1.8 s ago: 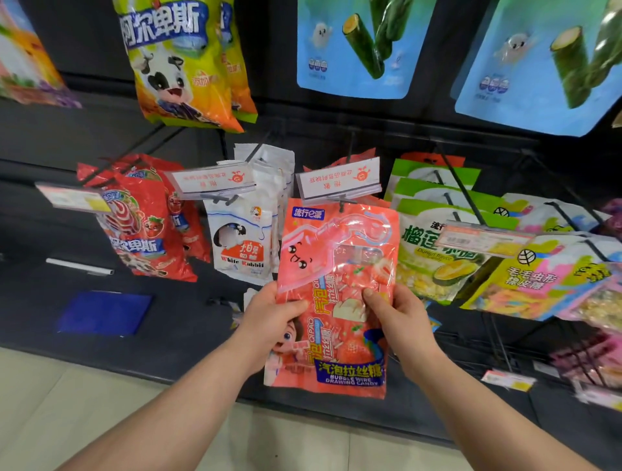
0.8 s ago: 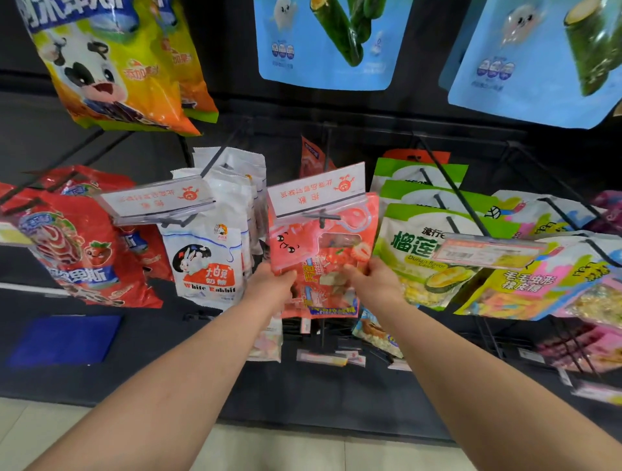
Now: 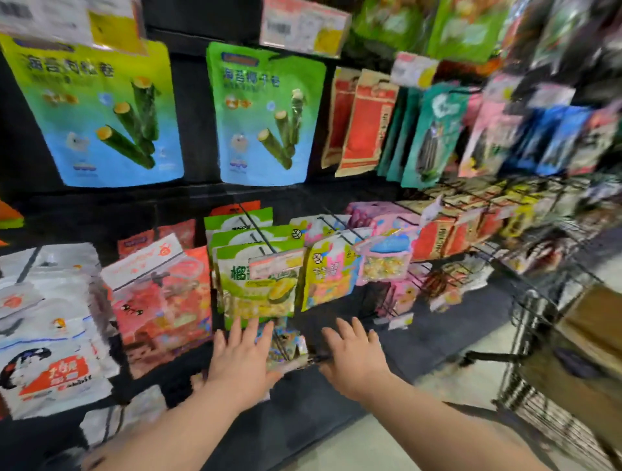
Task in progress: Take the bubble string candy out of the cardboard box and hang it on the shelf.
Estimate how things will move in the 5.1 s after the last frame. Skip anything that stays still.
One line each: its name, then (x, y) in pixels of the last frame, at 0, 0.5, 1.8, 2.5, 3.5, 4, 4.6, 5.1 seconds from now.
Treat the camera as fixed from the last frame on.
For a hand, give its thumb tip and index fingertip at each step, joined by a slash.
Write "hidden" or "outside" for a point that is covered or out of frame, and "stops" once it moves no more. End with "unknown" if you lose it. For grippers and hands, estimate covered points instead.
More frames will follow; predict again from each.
left hand: (284, 362)/(270, 314) (520, 396)/(498, 335) outside outside outside outside outside (614, 303)/(603, 290)
right hand: (320, 359)/(324, 322) (565, 409)/(563, 366) outside outside outside outside outside outside

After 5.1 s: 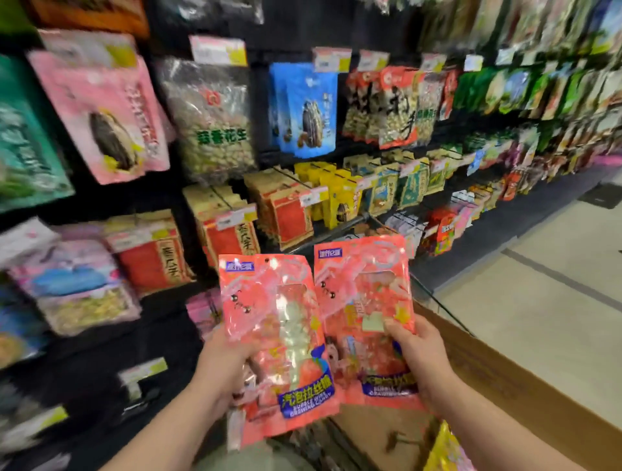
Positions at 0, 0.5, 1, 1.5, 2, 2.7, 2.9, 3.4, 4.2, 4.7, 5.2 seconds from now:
pink bubble string candy bag: (367, 320) (25, 401) outside outside outside outside outside outside outside outside hidden
pink bubble string candy bag with green pieces: (277, 345) outside hidden hidden hidden hidden hidden outside outside outside outside
left hand: (267, 348)/(262, 329) outside unknown
right hand: (383, 322)/(383, 319) (49, 384)/(63, 371) outside outside outside outside outside outside outside outside outside

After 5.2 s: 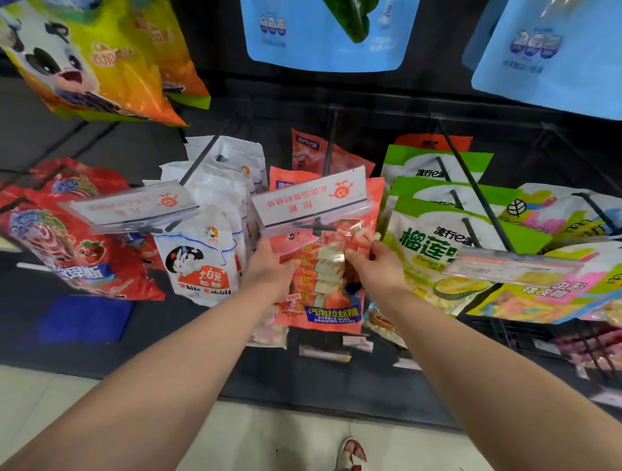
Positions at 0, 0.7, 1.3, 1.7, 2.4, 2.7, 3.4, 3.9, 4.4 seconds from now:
pink bubble string candy bag with green pieces: (323, 267) (318, 224) stops
left hand: (298, 257)/(283, 242) (324, 314)/(312, 255) outside/(509, 384) outside unknown
right hand: (347, 247)/(352, 247) (361, 326)/(376, 277) outside/(613, 452) outside unknown

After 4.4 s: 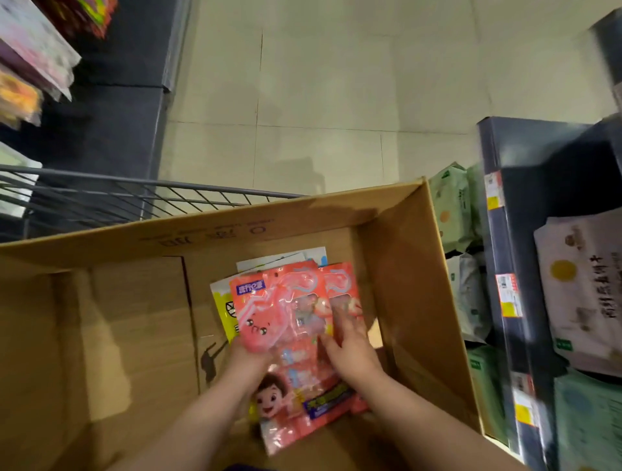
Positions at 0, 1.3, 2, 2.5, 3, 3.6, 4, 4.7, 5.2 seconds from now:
pink bubble string candy bag: (342, 325) outside hidden hidden hidden hidden hidden hidden hidden
pink bubble string candy bag: (292, 350) (74, 420) hidden hidden hidden hidden hidden hidden hidden
left hand: (283, 356)/(276, 336) (43, 445)/(45, 434) unknown
right hand: (321, 331)/(334, 300) (233, 319)/(227, 311) unknown

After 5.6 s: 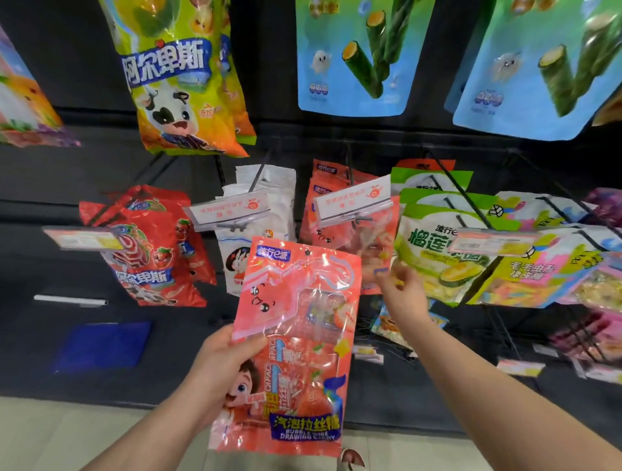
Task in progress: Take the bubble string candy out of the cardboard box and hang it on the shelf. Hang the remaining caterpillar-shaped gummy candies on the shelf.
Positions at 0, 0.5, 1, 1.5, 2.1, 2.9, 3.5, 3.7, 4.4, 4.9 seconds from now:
pink bubble string candy bag: (292, 345) (349, 322) (347, 314) (348, 295) (344, 257) (336, 245) stops
left hand: (265, 339)/(267, 330) (323, 315)/(323, 304) (323, 307)/(321, 300) (326, 288)/(323, 284) (322, 263)/(307, 260) (449, 375)/(434, 303) outside outside outside outside
right hand: (376, 270)/(384, 270) (369, 322)/(376, 296) (366, 307)/(374, 292) (365, 289)/(371, 285) (363, 264)/(380, 264) (488, 389)/(498, 336) outside outside unknown

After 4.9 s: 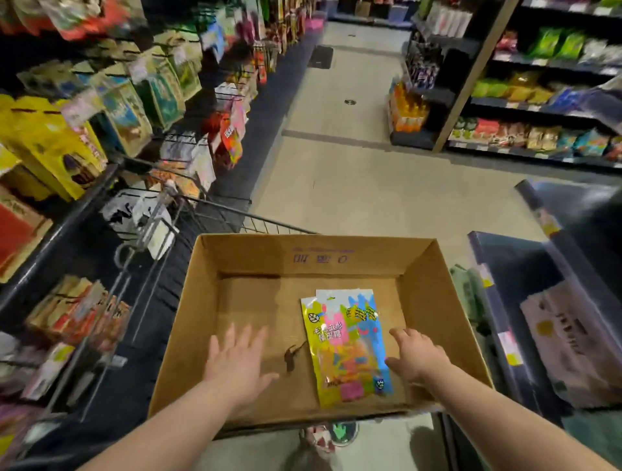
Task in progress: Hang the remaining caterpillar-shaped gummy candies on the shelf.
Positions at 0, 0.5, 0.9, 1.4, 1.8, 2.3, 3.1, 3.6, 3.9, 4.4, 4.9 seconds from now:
multicolored caterpillar gummy bag: (339, 348) (339, 348) (340, 340) (330, 336) (282, 316) (205, 328) hidden hidden hidden hidden hidden
multicolored caterpillar gummy bag: (374, 338) (374, 338) (375, 331) (369, 326) (333, 289) (269, 272) hidden hidden hidden hidden hidden
left hand: (280, 366)/(264, 317) (320, 354)/(303, 327) (332, 346)/(302, 345) (321, 350)/(314, 343) (268, 335)/(264, 329) (185, 359)/(181, 354) unknown
right hand: (384, 356)/(389, 326) (377, 344)/(379, 329) (372, 341)/(377, 336) (363, 338)/(361, 341) (336, 302)/(331, 305) (275, 271)/(269, 279) unknown

